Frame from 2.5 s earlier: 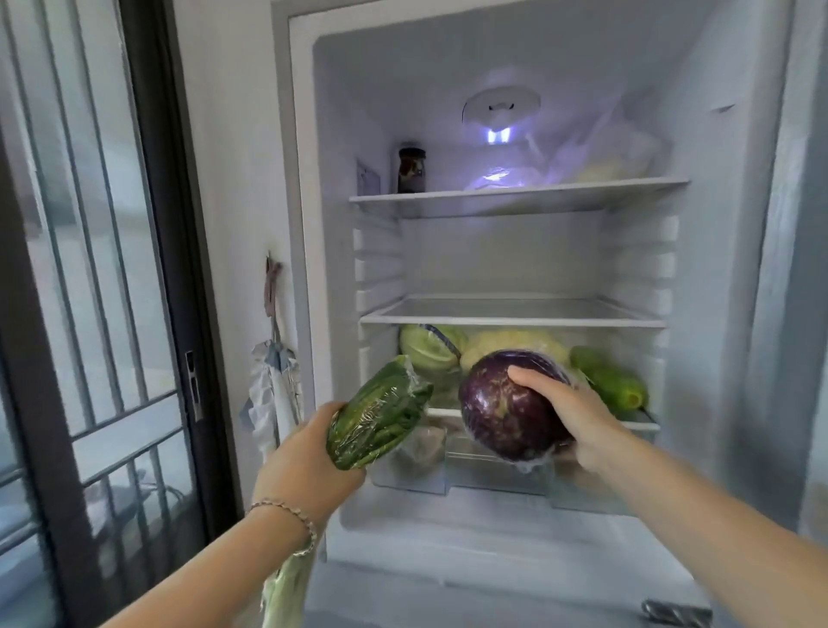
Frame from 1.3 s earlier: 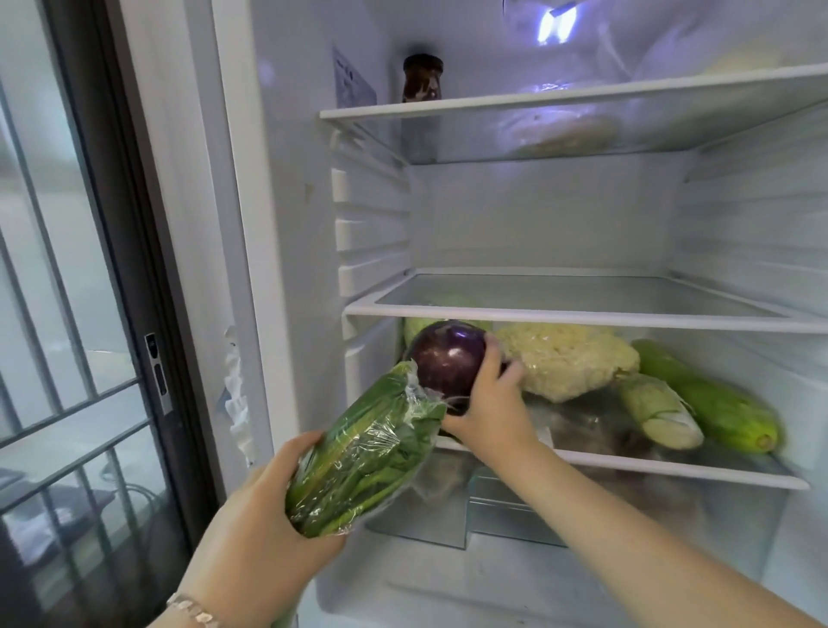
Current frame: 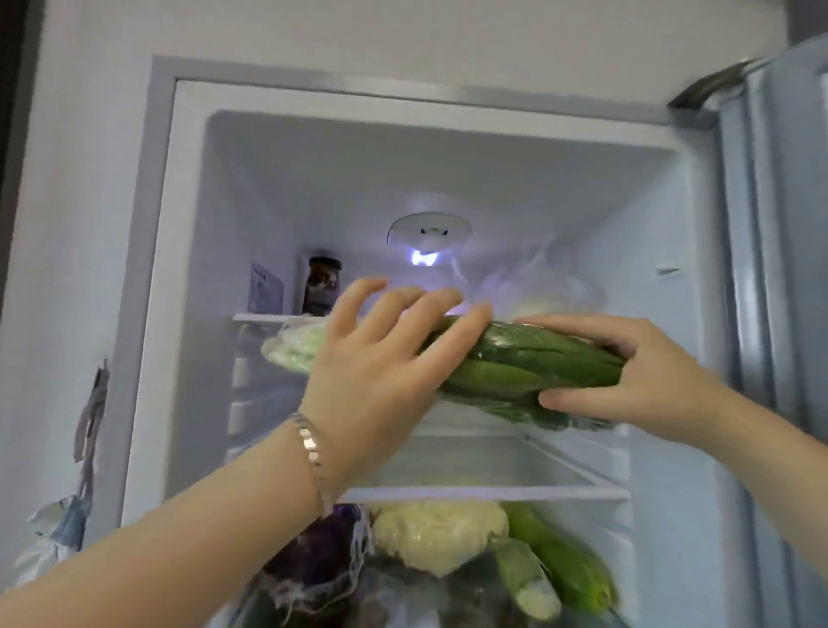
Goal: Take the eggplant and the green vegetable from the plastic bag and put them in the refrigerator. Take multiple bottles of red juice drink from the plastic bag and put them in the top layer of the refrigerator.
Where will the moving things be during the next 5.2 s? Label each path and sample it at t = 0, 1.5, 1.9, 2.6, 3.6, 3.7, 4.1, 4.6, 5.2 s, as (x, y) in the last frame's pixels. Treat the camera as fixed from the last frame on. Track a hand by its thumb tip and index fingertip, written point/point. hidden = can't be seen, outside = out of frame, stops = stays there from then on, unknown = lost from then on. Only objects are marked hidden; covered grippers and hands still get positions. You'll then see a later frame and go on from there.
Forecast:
wrapped leafy green vegetable: (466, 363) (450, 307) stops
left hand: (435, 349)/(474, 304) (361, 356)/(356, 310) outside unknown
right hand: (529, 422)/(511, 349) (443, 328)/(439, 325) outside unknown

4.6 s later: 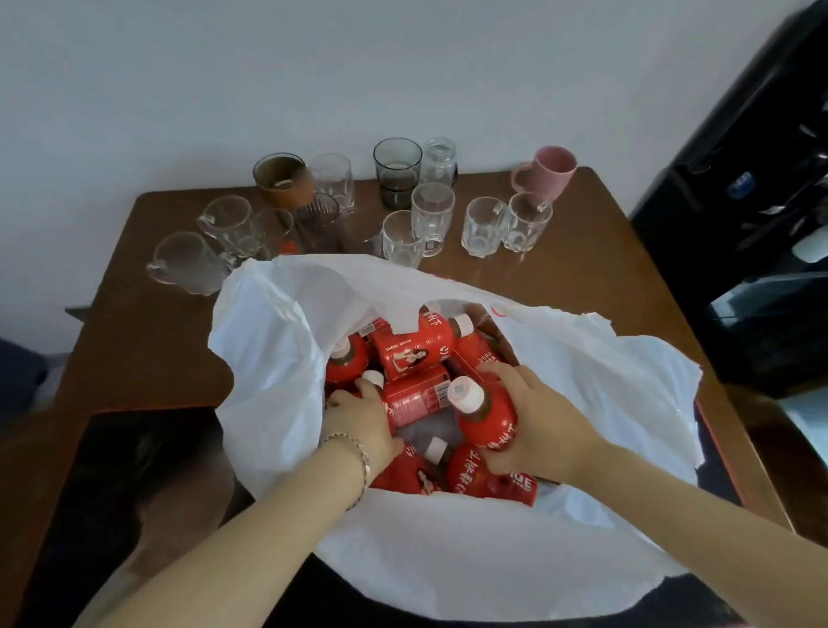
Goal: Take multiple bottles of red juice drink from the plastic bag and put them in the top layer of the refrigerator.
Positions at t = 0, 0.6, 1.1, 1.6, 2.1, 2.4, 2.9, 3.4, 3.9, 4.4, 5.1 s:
red juice bottle with white cap: (417, 395) (417, 395) (417, 395) (417, 395) (429, 406) (430, 430) (411, 367) outside hidden hidden hidden
red juice bottle with white cap: (395, 469) (438, 447) (445, 457) (459, 440) (457, 434) (478, 407) (474, 408) outside hidden hidden hidden
red juice bottle with white cap: (485, 413) (507, 454) (513, 497) (526, 480) (522, 486) (533, 462) (527, 509) outside hidden hidden hidden
left hand: (404, 431)/(363, 374) (461, 482)/(453, 403) (470, 492)/(440, 387) (361, 419)/(364, 404) (394, 423)/(386, 410) (410, 424)/(388, 423) (434, 401)/(418, 354) outside unknown
right hand: (475, 454)/(468, 364) (488, 439)/(481, 399) (436, 477)/(448, 417) (467, 416)/(492, 395) (467, 422)/(491, 399) (496, 401)/(521, 384) (479, 397)/(503, 384) unknown

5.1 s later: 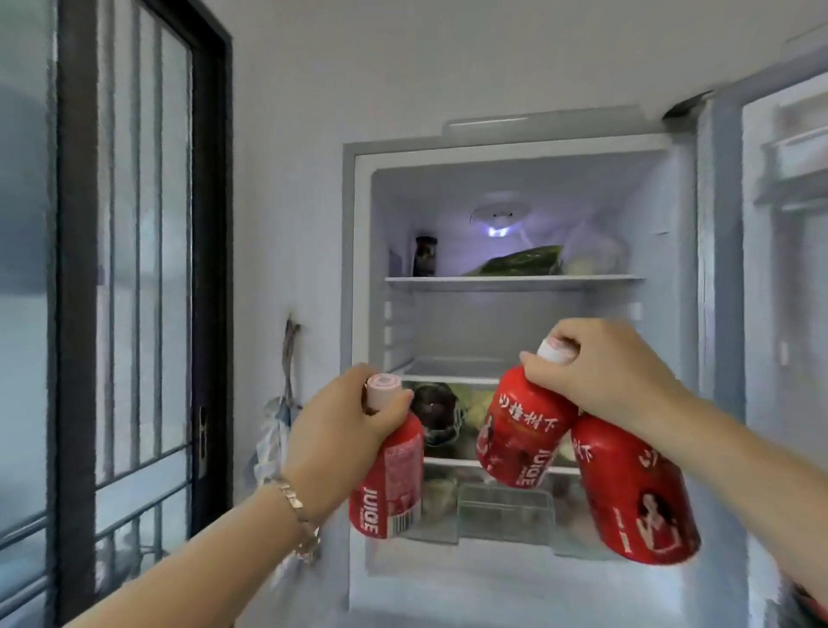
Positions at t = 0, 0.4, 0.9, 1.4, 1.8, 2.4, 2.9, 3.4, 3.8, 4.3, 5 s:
red juice bottle with white cap: (388, 469) (444, 345) (455, 357) (455, 357) (455, 357) (435, 349) (428, 346) (426, 338) stops
red juice bottle with white cap: (527, 421) (515, 344) (499, 347) (499, 347) (499, 347) (465, 344) (453, 343) stops
red juice bottle with white cap: (634, 486) (569, 366) (544, 372) (544, 352) (541, 346) (541, 346) (541, 346) (541, 346) (537, 349) (481, 341) (480, 340)
left hand: (413, 382)/(395, 395) (452, 293)/(441, 302) (462, 308)/(450, 319) (462, 308)/(452, 314) (462, 311)/(449, 311) (446, 343)/(433, 328) (436, 344)/(419, 323) (439, 342)/(428, 327) (457, 347)/(462, 327) (451, 352)/(461, 326) (444, 358)/(440, 358)
right hand: (514, 355)/(548, 365) (501, 300)/(526, 310) (519, 299)/(529, 314) (532, 281)/(543, 310) (506, 309)/(518, 307) (450, 343)/(467, 319) (441, 349)/(462, 325) (468, 346)/(465, 340) (512, 348)/(542, 337) (472, 347)/(493, 334) (470, 359)/(466, 365)

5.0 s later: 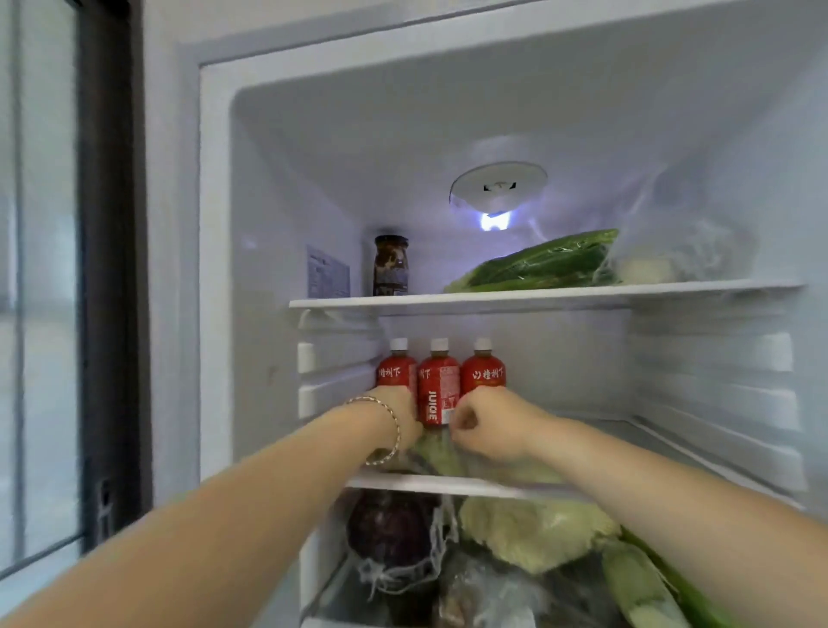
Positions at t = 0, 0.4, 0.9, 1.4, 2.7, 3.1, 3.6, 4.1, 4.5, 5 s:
left hand: (418, 422)/(415, 420) outside unknown
right hand: (460, 428)/(454, 437) outside unknown

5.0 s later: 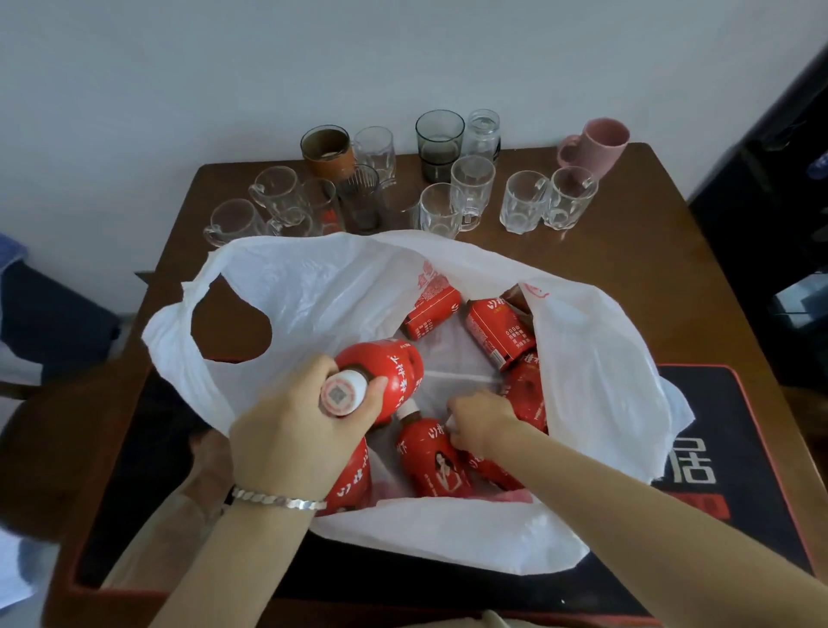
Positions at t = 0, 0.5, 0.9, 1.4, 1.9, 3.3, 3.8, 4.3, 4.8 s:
red juice bottle with white cap: (339, 473) (366, 496) (351, 449) outside hidden hidden hidden hidden hidden
red juice bottle with white cap: (378, 378) (416, 397) (446, 384) hidden hidden hidden hidden hidden hidden
red juice bottle with white cap: (492, 464) (524, 472) (521, 472) hidden hidden hidden hidden hidden hidden
left hand: (390, 385)/(344, 400) (437, 402)/(381, 417) (472, 401)/(418, 378) unknown
right hand: (451, 428)/(454, 412) (499, 453)/(512, 423) (512, 447)/(536, 433) unknown

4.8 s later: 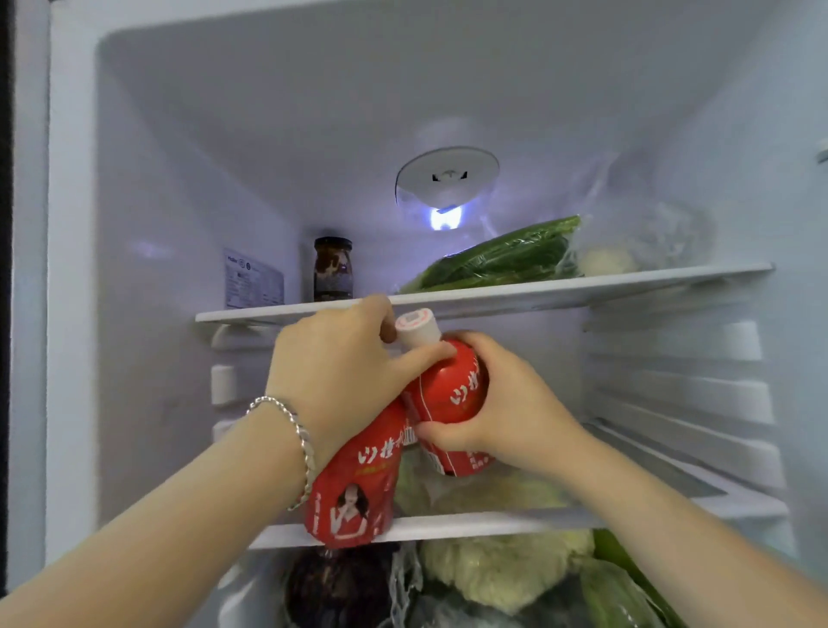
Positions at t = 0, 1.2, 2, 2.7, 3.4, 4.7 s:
red juice bottle with white cap: (356, 473) (334, 420) (340, 432) hidden hidden hidden
red juice bottle with white cap: (448, 399) (536, 386) (572, 412) hidden hidden hidden
left hand: (455, 326)/(395, 328) (334, 424)/(345, 369) (301, 506)/(285, 504) unknown
right hand: (410, 429)/(431, 334) (497, 422)/(503, 413) (366, 522)/(361, 536) unknown

